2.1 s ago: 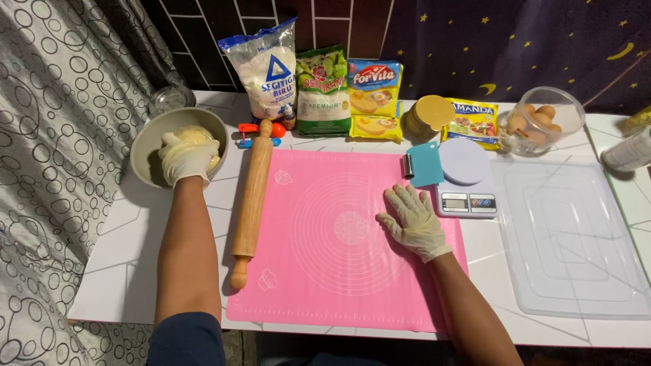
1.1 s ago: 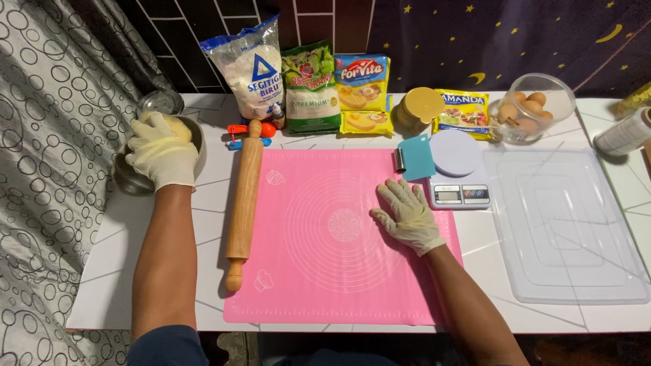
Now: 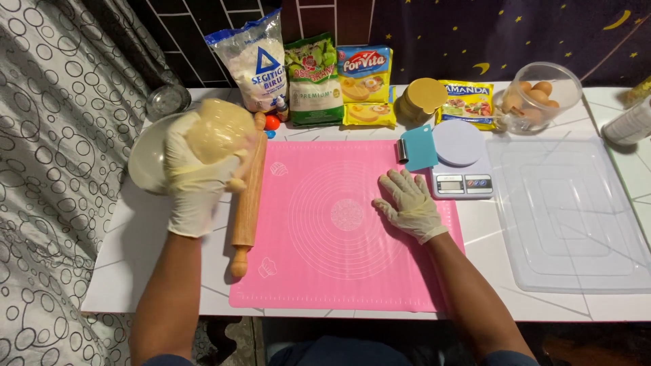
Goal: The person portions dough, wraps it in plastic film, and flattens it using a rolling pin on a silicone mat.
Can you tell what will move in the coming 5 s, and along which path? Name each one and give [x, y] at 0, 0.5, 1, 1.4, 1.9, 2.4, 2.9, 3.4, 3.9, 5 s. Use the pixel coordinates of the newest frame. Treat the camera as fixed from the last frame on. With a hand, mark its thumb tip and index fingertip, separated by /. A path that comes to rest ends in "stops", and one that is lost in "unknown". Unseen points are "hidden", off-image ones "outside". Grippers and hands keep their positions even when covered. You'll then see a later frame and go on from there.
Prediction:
pale yellow dough ball: [221, 135] [341, 199] [340, 201] [337, 206] [338, 209] [333, 208] [341, 208] [346, 193] [347, 205] [356, 211]
clear plastic film: [221, 132] [342, 197] [341, 198] [339, 203] [341, 205] [337, 199] [343, 208] [347, 187] [348, 202] [350, 212]
left hand: [248, 152]/[193, 109] [353, 221]/[332, 181] [351, 221]/[321, 177] [343, 214]/[331, 186] [331, 206]/[328, 202] [305, 196]/[309, 190] [332, 206]/[321, 193] [341, 195]/[338, 186] [321, 186]/[327, 182] [276, 213]/[256, 207]
right hand: [373, 202]/[380, 177] [375, 204]/[381, 178] [371, 195]/[368, 179] [351, 201]/[347, 182] [347, 194]/[345, 188] [346, 179]/[342, 172] [322, 190]/[339, 176] [346, 194]/[356, 167] [349, 207]/[362, 163] [359, 192]/[362, 179]

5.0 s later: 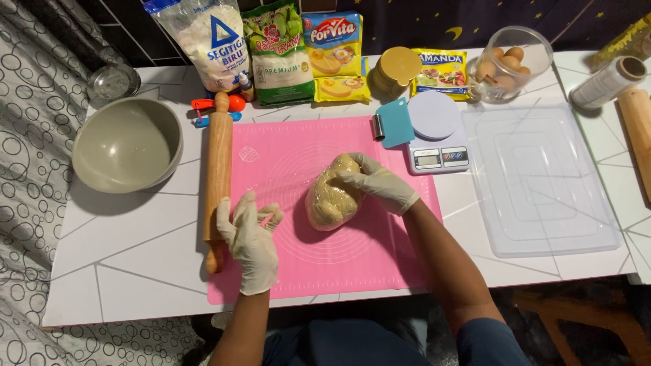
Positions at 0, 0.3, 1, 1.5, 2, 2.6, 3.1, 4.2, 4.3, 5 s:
pale yellow dough ball: [334, 194] [337, 199] [326, 196] [330, 203] [340, 207] [336, 227] [333, 233] [316, 201] [315, 196] [329, 216]
clear plastic film: [328, 196] [327, 192] [317, 176] [335, 168] [348, 175] [341, 170] [339, 163] [258, 185] [259, 185] [229, 235]
left hand: [249, 204]/[226, 199] [342, 224]/[282, 200] [335, 225]/[286, 152] [334, 221]/[293, 162] [348, 241]/[336, 176] [344, 251]/[317, 202] [330, 199]/[306, 182] [262, 172]/[256, 175] [259, 174]/[248, 173] [225, 226]/[236, 238]
right hand: [336, 175]/[338, 160] [339, 193]/[347, 169] [331, 211]/[334, 174] [350, 147]/[355, 152] [352, 147]/[355, 148] [335, 138]/[339, 136] [321, 119]/[325, 107] [333, 211]/[324, 171] [332, 198]/[323, 167] [345, 241]/[330, 187]

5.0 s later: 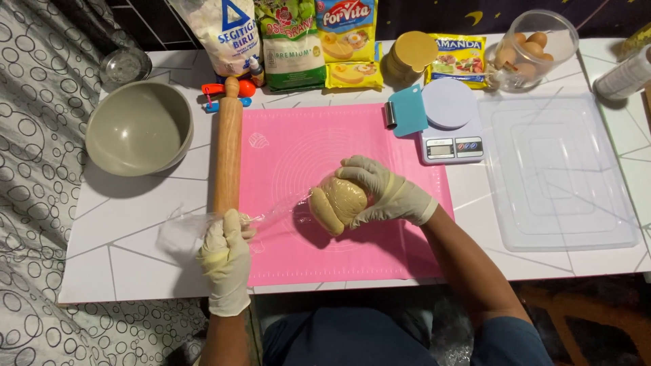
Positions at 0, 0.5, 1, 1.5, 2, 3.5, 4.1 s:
pale yellow dough ball: [338, 204] [340, 200] [347, 201] [334, 183] [344, 185] [350, 188] [347, 175]
clear plastic film: [238, 222] [264, 219] [216, 246] [216, 246] [291, 202] [289, 198] [280, 193]
left hand: [234, 211]/[245, 224] [275, 233]/[261, 229] [349, 247]/[323, 198] [333, 223]/[307, 183] [289, 194]/[291, 195] [279, 176]/[289, 184] [273, 180]/[271, 188]
right hand: [354, 230]/[339, 175] [346, 208]/[351, 165] [348, 233]/[361, 159] [344, 214]/[335, 139] [336, 228]/[338, 157] [372, 187]/[340, 159] [354, 196]/[362, 144]

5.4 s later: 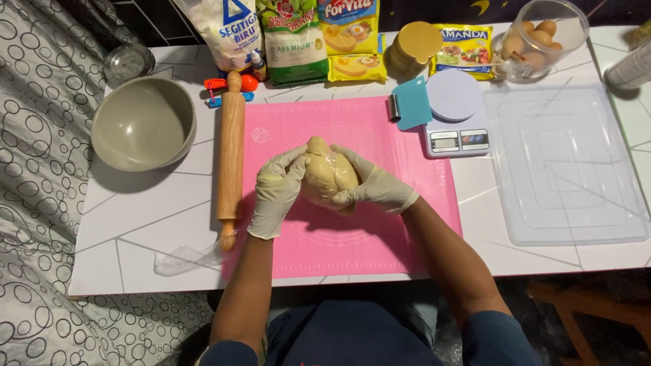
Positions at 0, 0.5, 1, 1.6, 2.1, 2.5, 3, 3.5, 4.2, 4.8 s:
pale yellow dough ball: [330, 177] [355, 185] [380, 190] [379, 192] [359, 172] [343, 180] [343, 178] [346, 169] [345, 172] [373, 172]
clear plastic film: [308, 175] [330, 177] [288, 179] [254, 224] [310, 194] [225, 259] [228, 262] [227, 268] [219, 269] [224, 263]
white digital kitchen scale: [456, 115] [456, 115] [456, 115] [456, 115] [444, 124] [442, 123] [442, 123] [455, 120] stops
left hand: [310, 158]/[308, 147] [329, 166]/[330, 155] [269, 156]/[276, 155] [330, 207]/[327, 208] [314, 174]/[313, 160] [353, 224]/[329, 144] [355, 212]/[332, 154] [352, 194]/[336, 151] [352, 201]/[337, 149] [368, 207]/[364, 139]
right hand: [330, 208]/[331, 148] [350, 145]/[342, 145] [386, 212]/[386, 153] [383, 213]/[374, 177] [358, 187]/[378, 158] [339, 192]/[350, 163] [411, 186]/[425, 197] [452, 181]/[457, 188] [380, 151]/[372, 140] [374, 198]/[396, 160]

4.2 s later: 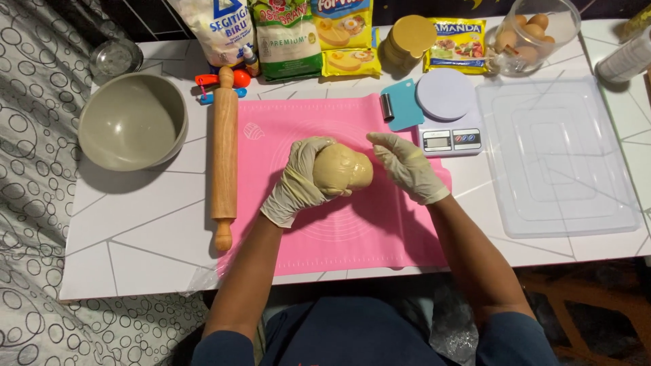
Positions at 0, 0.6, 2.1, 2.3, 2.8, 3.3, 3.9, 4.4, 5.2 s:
pale yellow dough ball: [341, 169] [369, 168] [372, 191] [347, 172] [281, 138] [286, 143] [296, 150] [294, 155] [297, 157]
clear plastic film: [215, 269] [220, 263] hidden [259, 240] [250, 211] [252, 211] [251, 218] stops
left hand: [348, 197]/[332, 145] [364, 203]/[359, 135] [359, 202]/[364, 173] [334, 175]/[339, 158] [276, 126]/[274, 105] [270, 161]/[301, 112] [287, 151]/[288, 134] [270, 180]/[291, 139] [301, 144]/[295, 147]
right hand: [376, 147]/[367, 136] [370, 195]/[391, 156] [437, 169]/[439, 165] [436, 169]/[438, 166] [434, 170]/[437, 168] [433, 172]/[437, 167] [443, 172]/[448, 168] [335, 167]/[334, 149] [327, 131]/[319, 127]

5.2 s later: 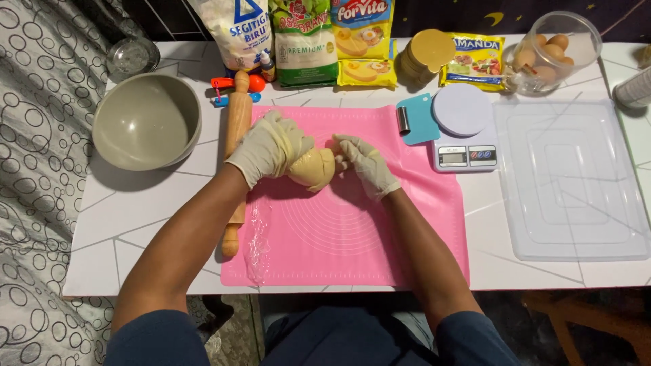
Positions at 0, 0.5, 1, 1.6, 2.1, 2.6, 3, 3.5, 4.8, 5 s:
pale yellow dough ball: [310, 167] [286, 150] [279, 144] [273, 138] [276, 138] [277, 137] [279, 133] [275, 138] stops
clear plastic film: [258, 226] [252, 185] [264, 115] [265, 100] [267, 102] [269, 104] [270, 104] [266, 106] [241, 121] [252, 109]
left hand: [315, 154]/[309, 157] [236, 87]/[265, 97] [263, 134]/[275, 108] [292, 145]/[283, 128] [282, 135]/[271, 130] [285, 140]/[285, 130] [310, 114]/[289, 99] [295, 188]/[284, 145] [198, 208]/[180, 193] [242, 179]/[233, 157]
right hand: [341, 141]/[333, 137] [337, 145]/[330, 141] [323, 165]/[323, 147] [282, 166]/[288, 141] [294, 178]/[298, 166] [294, 170]/[297, 174] [292, 185]/[296, 173] [293, 177]/[308, 155] [312, 166]/[314, 156] [300, 172]/[311, 157]

